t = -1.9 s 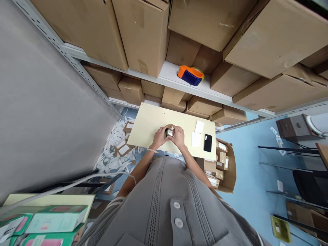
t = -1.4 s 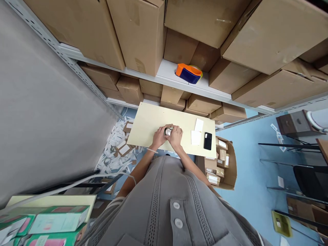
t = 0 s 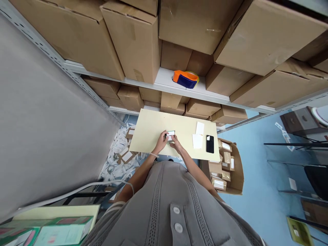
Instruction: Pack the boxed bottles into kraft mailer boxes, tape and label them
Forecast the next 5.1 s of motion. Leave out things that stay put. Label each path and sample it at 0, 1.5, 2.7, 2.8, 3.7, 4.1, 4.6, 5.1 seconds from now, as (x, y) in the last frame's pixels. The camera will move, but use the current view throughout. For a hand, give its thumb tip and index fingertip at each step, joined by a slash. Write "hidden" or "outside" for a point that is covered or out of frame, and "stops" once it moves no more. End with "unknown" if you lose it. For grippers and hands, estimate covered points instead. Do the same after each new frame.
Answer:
green bottle box: (171, 136) (153, 127) stops
left hand: (167, 137)/(169, 135) (97, 184)/(93, 176) unknown
right hand: (172, 134)/(171, 134) (169, 127)/(165, 126) outside outside unknown

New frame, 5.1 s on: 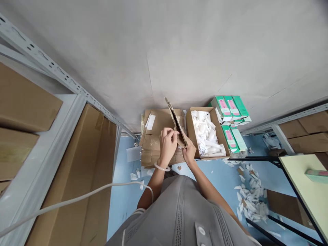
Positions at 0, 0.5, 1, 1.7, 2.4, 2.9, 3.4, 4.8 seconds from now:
kraft mailer box: (177, 124) (237, 148) (314, 237) outside outside outside outside outside
left hand: (176, 133)/(179, 134) (206, 151)/(207, 149) (284, 195)/(273, 183) outside outside outside outside outside
right hand: (184, 146)/(181, 134) (256, 177)/(250, 171) outside outside outside outside outside outside

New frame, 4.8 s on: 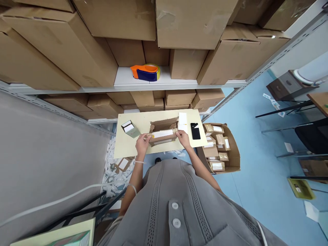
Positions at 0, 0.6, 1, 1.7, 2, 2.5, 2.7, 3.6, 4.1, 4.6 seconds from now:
kraft mailer box: (164, 133) (165, 132) (166, 131) (167, 132) (167, 133) (162, 134) (162, 135) (162, 135) (162, 135) (158, 135)
left hand: (150, 136)/(150, 135) (154, 137)/(148, 133) (157, 135)/(147, 122) (156, 134)/(156, 132) (155, 136)/(156, 131) (151, 136)/(150, 130) (135, 132)/(128, 123) (130, 124)/(123, 115) (159, 138)/(156, 129) (156, 138)/(152, 130)
right hand: (176, 132)/(176, 136) (180, 133)/(180, 135) (181, 132)/(180, 132) (181, 133)/(181, 126) (180, 134)/(179, 125) (178, 136)/(175, 128) (178, 136)/(175, 128) (177, 136)/(175, 128) (177, 136)/(175, 128) (174, 137)/(171, 129)

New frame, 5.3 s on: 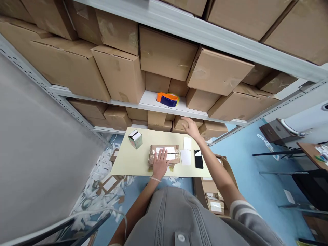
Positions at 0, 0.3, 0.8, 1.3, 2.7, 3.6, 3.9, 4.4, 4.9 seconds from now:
orange and blue tape dispenser: (168, 100) (167, 100) (170, 106) (178, 152) (172, 158) (171, 154) (170, 152) (184, 153) (187, 153)
left hand: (169, 160)/(168, 150) (167, 161)/(166, 151) (166, 161)/(166, 151) (166, 158)/(166, 152) (143, 154)/(138, 154) (154, 155)/(148, 148) (160, 165)/(159, 146) (153, 163)/(158, 147) (154, 164)/(159, 148)
right hand: (183, 124)/(180, 118) (172, 102)/(171, 96) (171, 110)/(173, 108) (183, 148)/(185, 158) (174, 153)/(177, 158) (172, 148)/(175, 153) (171, 146)/(174, 151) (182, 147)/(189, 153) (180, 150)/(185, 150)

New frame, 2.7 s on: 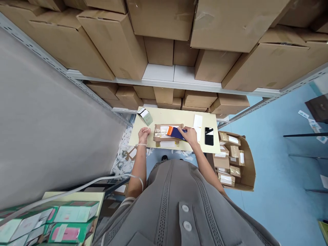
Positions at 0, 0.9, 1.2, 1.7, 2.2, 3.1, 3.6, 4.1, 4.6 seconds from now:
orange and blue tape dispenser: (177, 133) (177, 129) (176, 128) (190, 129) (194, 129) (200, 121) (180, 72) stops
left hand: (151, 129)/(146, 129) (161, 130)/(155, 125) (168, 140)/(167, 122) (161, 137)/(166, 123) (162, 139)/(166, 124) (162, 139)/(167, 124) (162, 139)/(167, 124) (166, 140)/(166, 124) (161, 127)/(158, 128)
right hand: (178, 128)/(182, 133) (178, 124)/(181, 129) (176, 122)/(180, 127) (187, 123)/(195, 129) (187, 126)/(192, 126) (201, 117)/(203, 124) (181, 74)/(183, 70) (178, 101)/(184, 95) (174, 125)/(178, 127)

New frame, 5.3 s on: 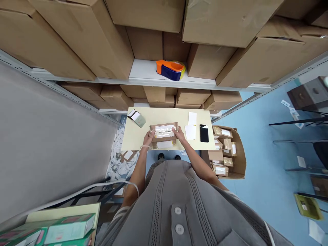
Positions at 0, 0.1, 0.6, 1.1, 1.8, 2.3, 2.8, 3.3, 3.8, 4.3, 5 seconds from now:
kraft mailer box: (165, 135) (165, 133) (170, 126) (170, 129) (152, 143) (100, 240) outside outside outside outside outside
left hand: (153, 130)/(154, 131) (146, 128)/(153, 130) (141, 127)/(151, 127) (144, 128)/(151, 130) (141, 167)/(124, 154) outside outside outside unknown
right hand: (173, 127)/(175, 128) (179, 125)/(177, 128) (197, 124)/(188, 128) (194, 128)/(190, 131) (174, 134)/(170, 131) (107, 214)/(99, 199) outside outside outside outside outside

